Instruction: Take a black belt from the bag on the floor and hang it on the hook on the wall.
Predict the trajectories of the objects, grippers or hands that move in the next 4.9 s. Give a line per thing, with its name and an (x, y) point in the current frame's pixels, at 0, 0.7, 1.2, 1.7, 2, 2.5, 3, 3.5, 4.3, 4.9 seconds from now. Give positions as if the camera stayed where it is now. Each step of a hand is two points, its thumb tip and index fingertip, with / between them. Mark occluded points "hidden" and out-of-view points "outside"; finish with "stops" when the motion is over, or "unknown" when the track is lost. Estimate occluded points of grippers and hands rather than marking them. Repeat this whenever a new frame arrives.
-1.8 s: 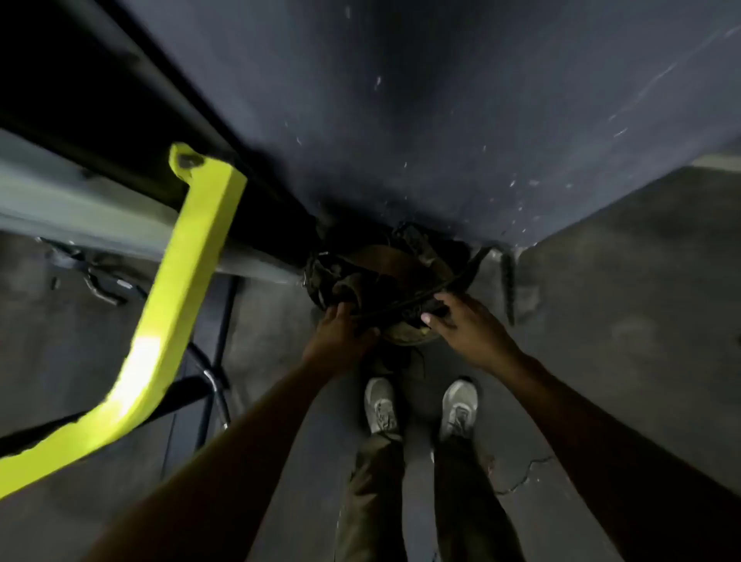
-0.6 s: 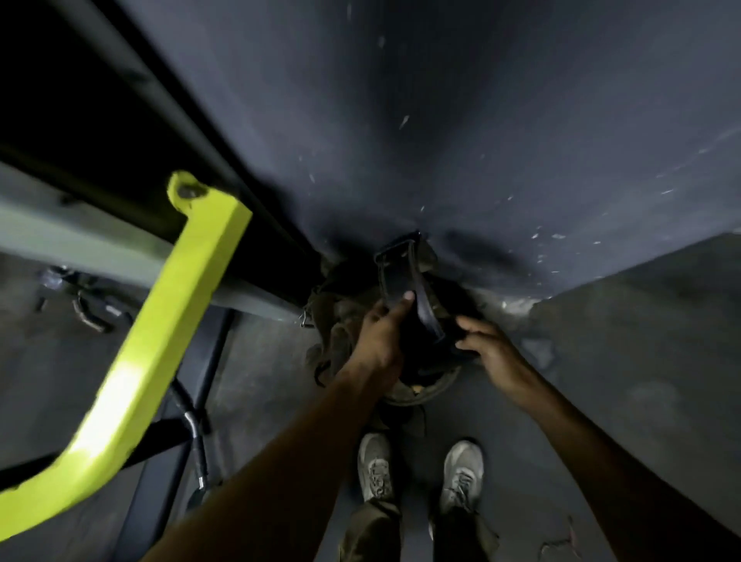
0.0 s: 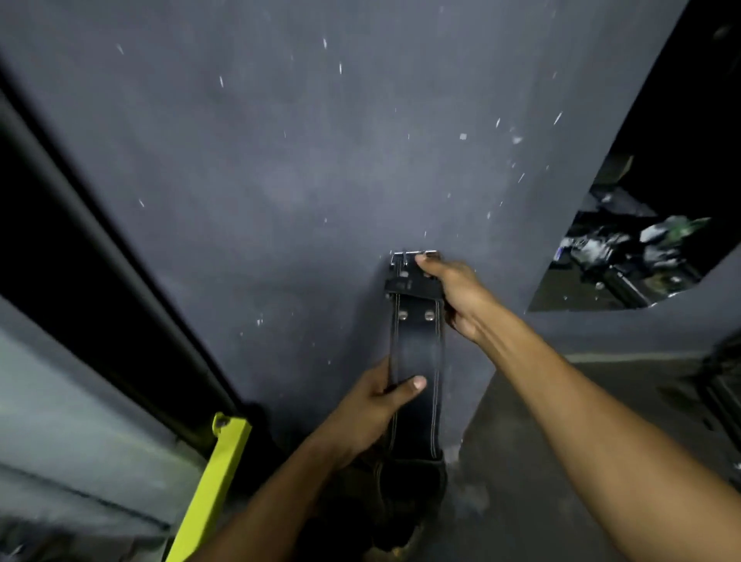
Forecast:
black belt with white USI logo: (413, 446) (387, 287) (405, 228) (406, 217) (413, 228) (406, 286) (389, 266) (369, 223) outside outside
left hand: (424, 377)/(429, 353) outside outside (463, 52)/(457, 96) (423, 255)/(427, 231) outside outside outside unknown
right hand: (414, 259)/(406, 269) outside outside outside outside outside outside (363, 95)/(365, 69) unknown

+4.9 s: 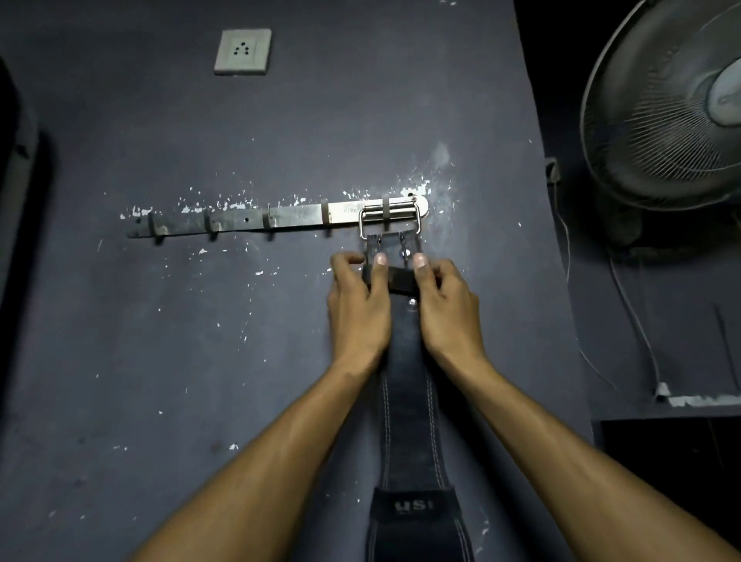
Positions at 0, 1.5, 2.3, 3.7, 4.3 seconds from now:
black belt with white USI logo: (413, 481) outside outside stops
left hand: (382, 257)/(368, 261) outside unknown
right hand: (418, 257)/(414, 277) outside unknown

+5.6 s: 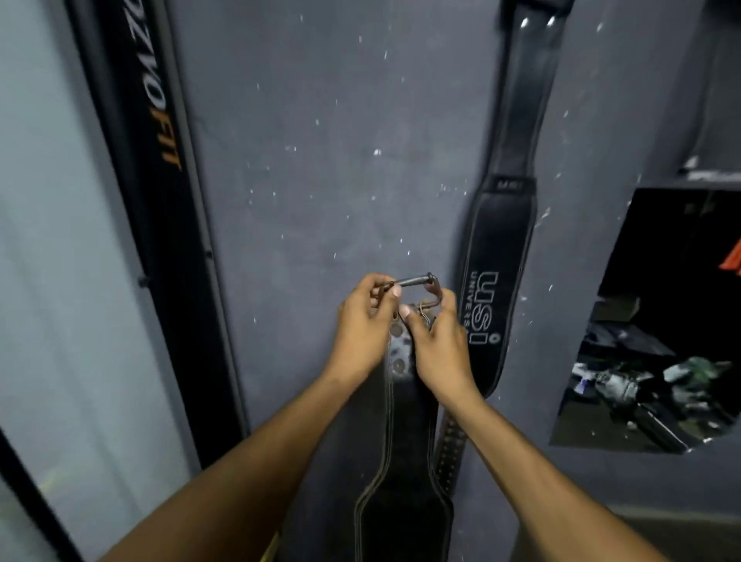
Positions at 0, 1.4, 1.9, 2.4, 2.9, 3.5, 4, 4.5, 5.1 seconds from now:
wide black belt with red logo: (404, 510) (425, 438) (433, 432) (421, 381) (419, 379) (424, 355) (440, 242) (438, 176) (443, 206)
left hand: (394, 290)/(399, 289) (428, 345)/(429, 332) (422, 217)/(433, 241) (434, 127)/(447, 165) (428, 93)/(417, 131) (435, 88)/(447, 125) outside/(452, 38) outside outside/(467, 2)
right hand: (406, 305)/(424, 285) (476, 22)/(468, 71) (450, 109)/(452, 124) (454, 201)/(460, 242) (428, 344)/(430, 324) (475, 129)/(528, 60) outside outside outside

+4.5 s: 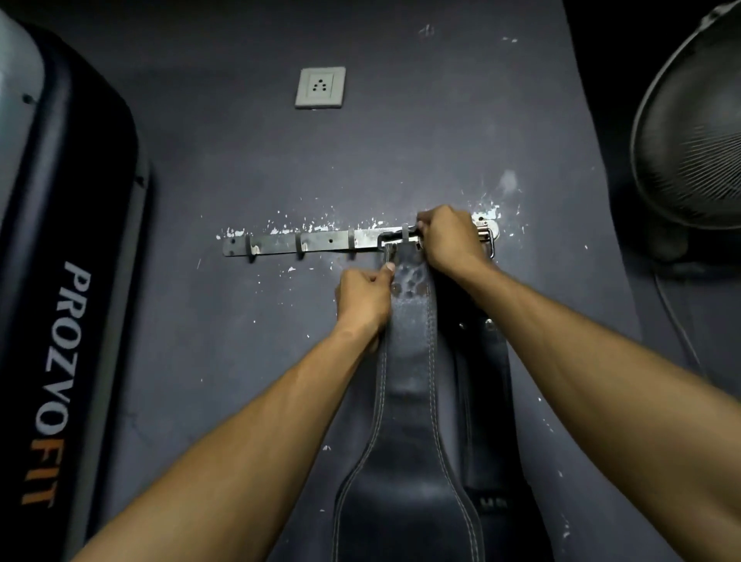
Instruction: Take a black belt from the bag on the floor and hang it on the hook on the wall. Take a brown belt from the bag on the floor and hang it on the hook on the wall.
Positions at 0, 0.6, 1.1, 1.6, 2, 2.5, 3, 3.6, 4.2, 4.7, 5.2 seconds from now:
wide black belt with red logo: (406, 492) (415, 550) outside outside hidden hidden hidden hidden hidden hidden hidden
left hand: (388, 261)/(384, 296) (390, 326)/(396, 344) (400, 469)/(410, 483) outside outside unknown
right hand: (427, 231)/(427, 244) (417, 313)/(421, 326) (422, 419)/(426, 446) outside outside outside unknown

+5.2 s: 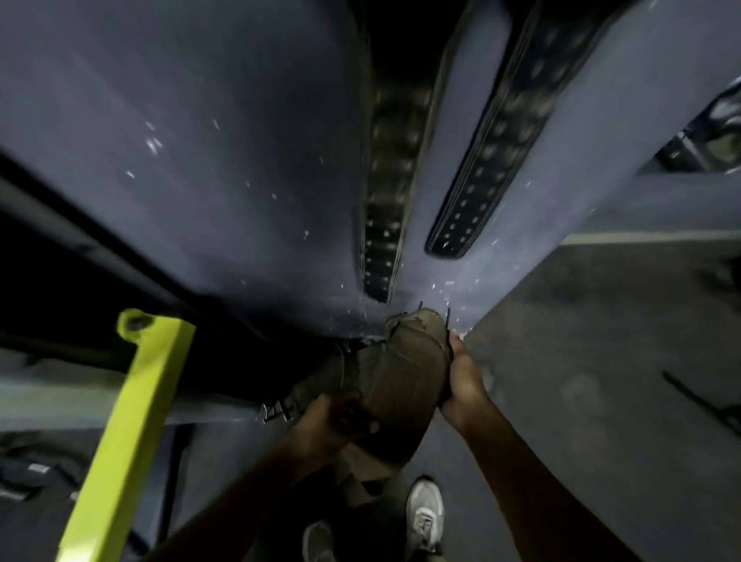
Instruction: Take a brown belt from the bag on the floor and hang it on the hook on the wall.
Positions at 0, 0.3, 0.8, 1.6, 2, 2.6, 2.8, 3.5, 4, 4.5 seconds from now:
brown suede belt: (394, 417) (415, 438) hidden hidden hidden hidden hidden hidden hidden hidden
left hand: (363, 440)/(364, 419) (410, 432)/(418, 390) unknown
right hand: (448, 328)/(420, 338) (541, 216)/(502, 215) unknown

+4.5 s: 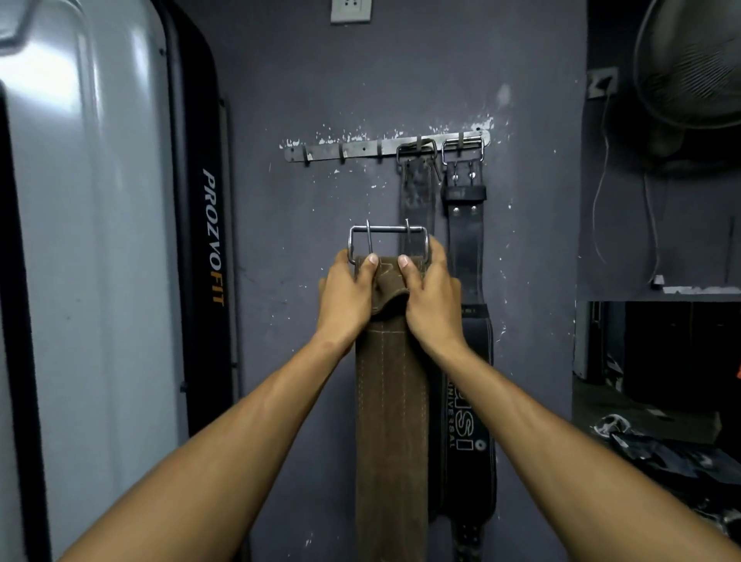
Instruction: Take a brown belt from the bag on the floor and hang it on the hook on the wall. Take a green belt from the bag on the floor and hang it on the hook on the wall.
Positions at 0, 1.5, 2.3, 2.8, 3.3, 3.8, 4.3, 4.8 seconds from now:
brown suede belt: (391, 440) (409, 347) (400, 375) (393, 399) (396, 426) (376, 460) (376, 460) hidden
left hand: (370, 253)/(355, 246) (367, 246)/(379, 247) (364, 405)/(381, 402) (374, 539)/(375, 515) outside outside outside outside
right hand: (403, 255)/(424, 236) (382, 235)/(385, 234) (385, 384)/(377, 382) (377, 506)/(375, 491) outside outside outside outside

